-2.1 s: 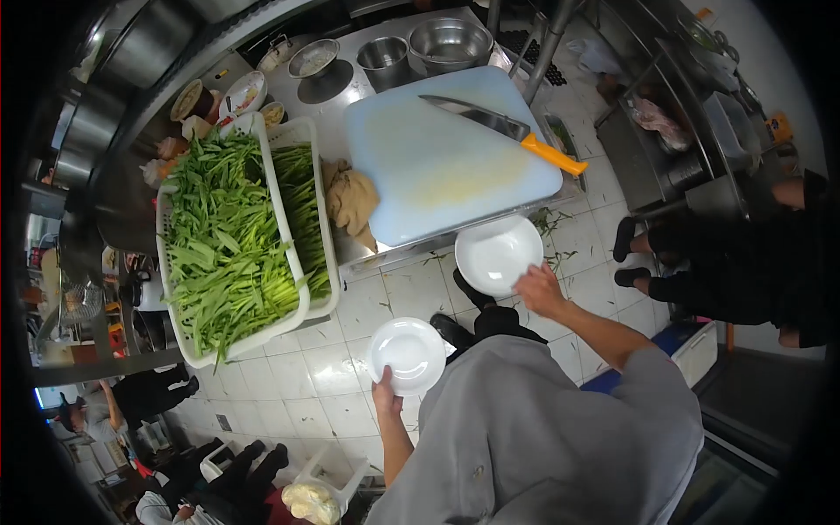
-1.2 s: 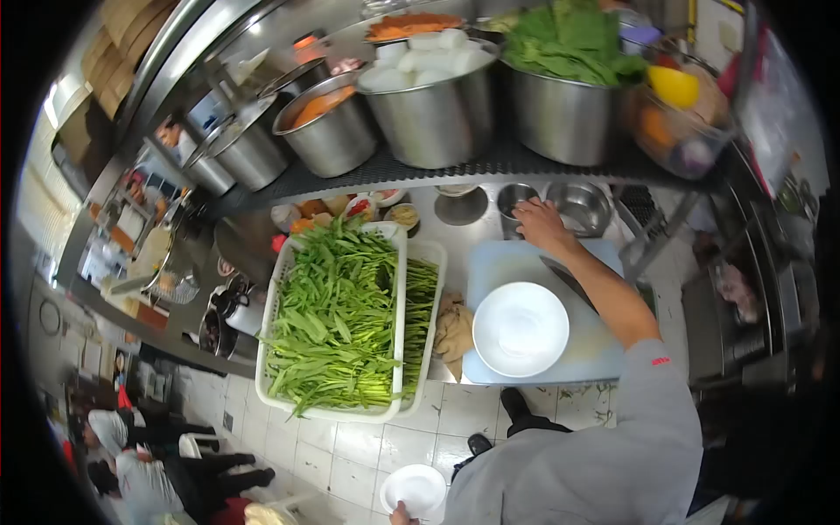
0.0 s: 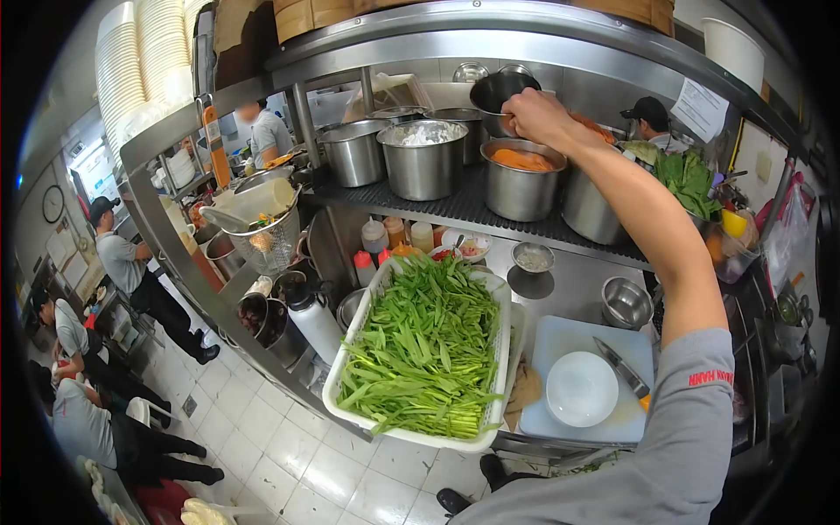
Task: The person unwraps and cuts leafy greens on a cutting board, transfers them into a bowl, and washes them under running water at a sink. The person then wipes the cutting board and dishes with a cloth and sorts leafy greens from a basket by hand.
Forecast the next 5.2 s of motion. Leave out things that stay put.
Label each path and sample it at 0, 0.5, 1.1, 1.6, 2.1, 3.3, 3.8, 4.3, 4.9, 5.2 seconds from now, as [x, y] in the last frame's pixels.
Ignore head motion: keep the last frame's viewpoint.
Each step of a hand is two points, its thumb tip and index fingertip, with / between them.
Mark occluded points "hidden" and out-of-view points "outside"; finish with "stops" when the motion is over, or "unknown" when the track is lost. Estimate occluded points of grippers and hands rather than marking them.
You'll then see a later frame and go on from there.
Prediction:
white plate: outside outside outside hidden hidden hidden [581, 497] [609, 448] stops
small steel pot: [503, 102] [514, 135] [553, 154] hidden hidden hidden hidden hidden hidden hidden
clear plastic bag of paper towels: [785, 236] [785, 236] [785, 236] [779, 240] [767, 245] [774, 253] stops
white paper towel: hidden hidden hidden hidden hidden hidden [802, 270] [655, 428] [671, 415] [688, 362]
left hand: [408, 512]/[401, 509] [404, 516]/[398, 514] [406, 522]/[400, 519] [477, 491]/[466, 487] [526, 498]/[512, 497] unknown
right hand: [521, 123]/[515, 116] [496, 130]/[509, 127] [719, 325]/[719, 311] [795, 230]/[788, 223] [781, 236]/[775, 221] unknown

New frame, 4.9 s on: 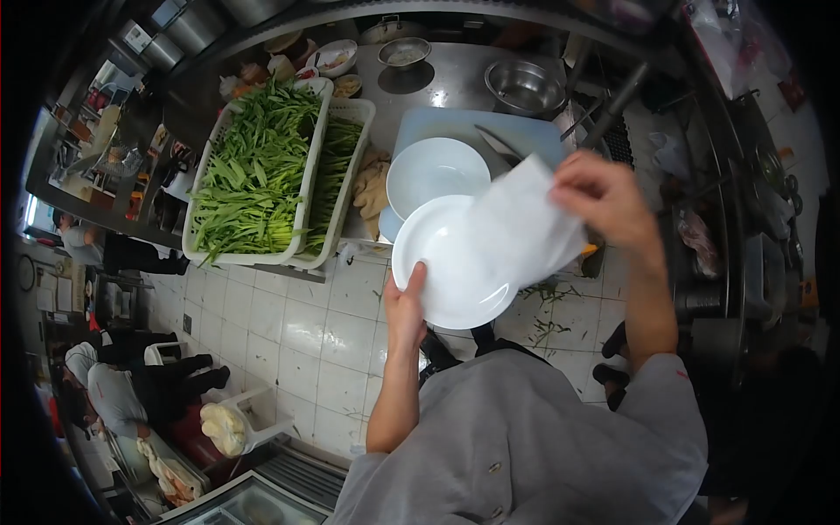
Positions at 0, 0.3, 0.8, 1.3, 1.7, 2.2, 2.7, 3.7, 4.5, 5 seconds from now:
white bowl: [438, 176] [438, 176] [438, 176] [438, 176] [438, 176] [438, 176] [435, 180] [355, 306] [431, 80] [434, 73]
white plate: [454, 262] [456, 261] [448, 260] [436, 257] [433, 254] [433, 250] [405, 263] hidden [431, 111] [436, 101]
white paper towel: [525, 226] [508, 126] [463, 242] [439, 235] [435, 230] [434, 225] [408, 252] hidden hidden hidden
left hand: [419, 265]/[418, 253] [421, 263]/[421, 254] [429, 267]/[416, 253] [421, 271]/[397, 249] [418, 266]/[394, 248] [415, 266]/[391, 246] [392, 286]/[366, 267] [317, 301]/[345, 287] [368, 283]/[374, 281] [371, 370]/[372, 370]
right hand: [553, 201]/[553, 194] [537, 186]/[542, 176] [469, 295]/[465, 282] [487, 274]/[471, 264] [485, 258]/[480, 246] [475, 231]/[481, 208] [472, 186]/[485, 179] [414, 281]/[414, 267] [466, 97]/[467, 89] [475, 54]/[481, 48]

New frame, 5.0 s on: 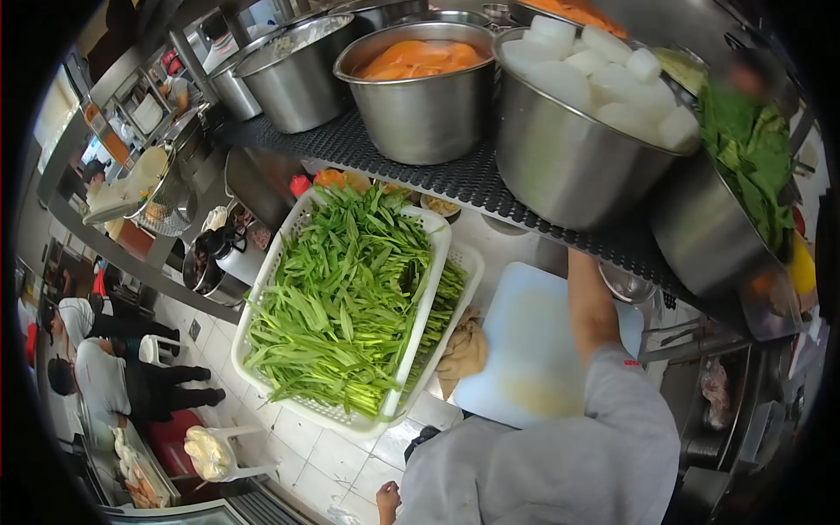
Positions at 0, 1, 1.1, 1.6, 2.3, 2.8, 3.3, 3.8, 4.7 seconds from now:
white bowl: [552, 235] [548, 207] stops
white plate: [542, 260] [545, 231] stops
white basket heaped with leafy greens: [340, 299] [340, 299] [340, 299] [334, 311] [534, 382] [564, 400] [543, 402] [533, 428] [558, 392]
knife with orange handle: [609, 377] [609, 377] [609, 377] [609, 377] [609, 377] [614, 398] [628, 410] [581, 295] [649, 348]
left hand: [395, 484]/[394, 482] [392, 493]/[391, 489] [388, 497]/[387, 493] [334, 467]/[337, 460] [387, 518]/[389, 508] [522, 489]/[525, 480] [527, 485]/[528, 474] [512, 517]/[512, 507] [554, 489]/[555, 483]
right hand: [588, 208]/[594, 201] [557, 237]/[556, 235] [554, 243]/[557, 239] [400, 336]/[404, 320] [618, 399]/[619, 378] [615, 420]/[623, 406] [628, 434]/[633, 417] [619, 345]/[617, 330] [652, 402]/[657, 382]

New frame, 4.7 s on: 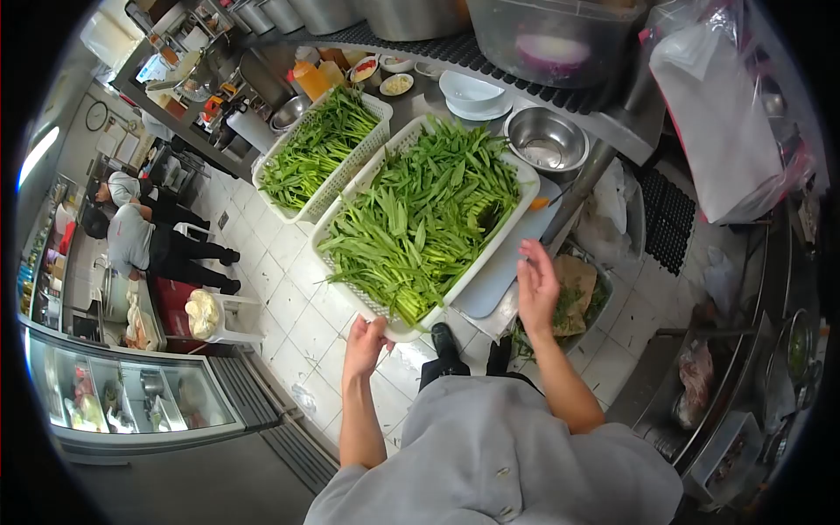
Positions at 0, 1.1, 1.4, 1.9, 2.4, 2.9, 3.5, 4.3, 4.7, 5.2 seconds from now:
leafy green stalk: hidden [379, 210] [404, 180] [320, 147] [274, 138] [354, 198] [545, 306] [590, 392] [613, 383] [607, 435]
left hand: [382, 317]/[386, 310] [332, 294]/[334, 287] [395, 193]/[394, 176] [276, 122]/[281, 109] [215, 126]/[218, 111] [259, 177]/[264, 143] [519, 311]/[535, 291] [568, 388]/[569, 383] [593, 379]/[592, 374] [546, 319]/[547, 300]
right hand: [520, 262]/[530, 240] [415, 214]/[421, 200] [436, 196]/[436, 168] [502, 244]/[498, 232] [511, 236]/[509, 230] [507, 253]/[502, 243] [540, 317]/[547, 298] [574, 393]/[581, 395] [600, 386]/[605, 382] [613, 416]/[618, 413]

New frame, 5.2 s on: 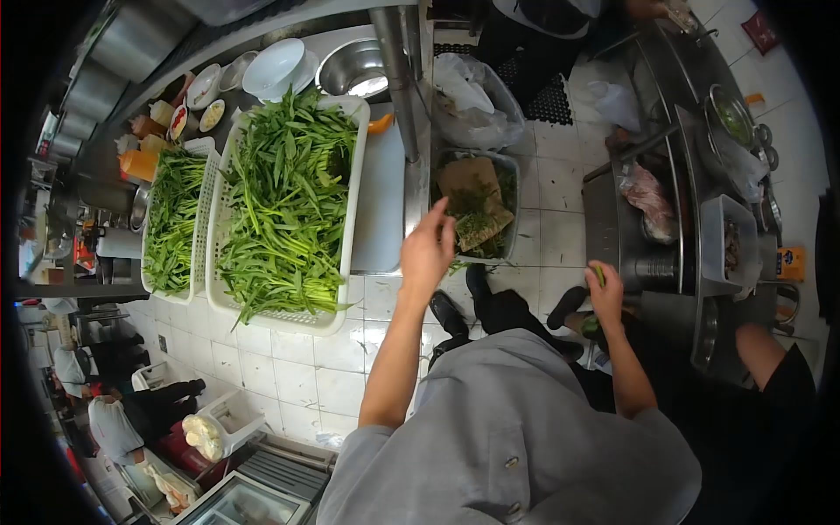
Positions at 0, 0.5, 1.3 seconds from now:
leafy green stalk: [597, 291] [614, 331] [568, 212]
left hand: [453, 223]/[443, 206] [413, 213]/[411, 210] [407, 211]/[403, 206]
right hand: [590, 271]/[593, 265] [616, 280]/[619, 279] [545, 181]/[551, 179]

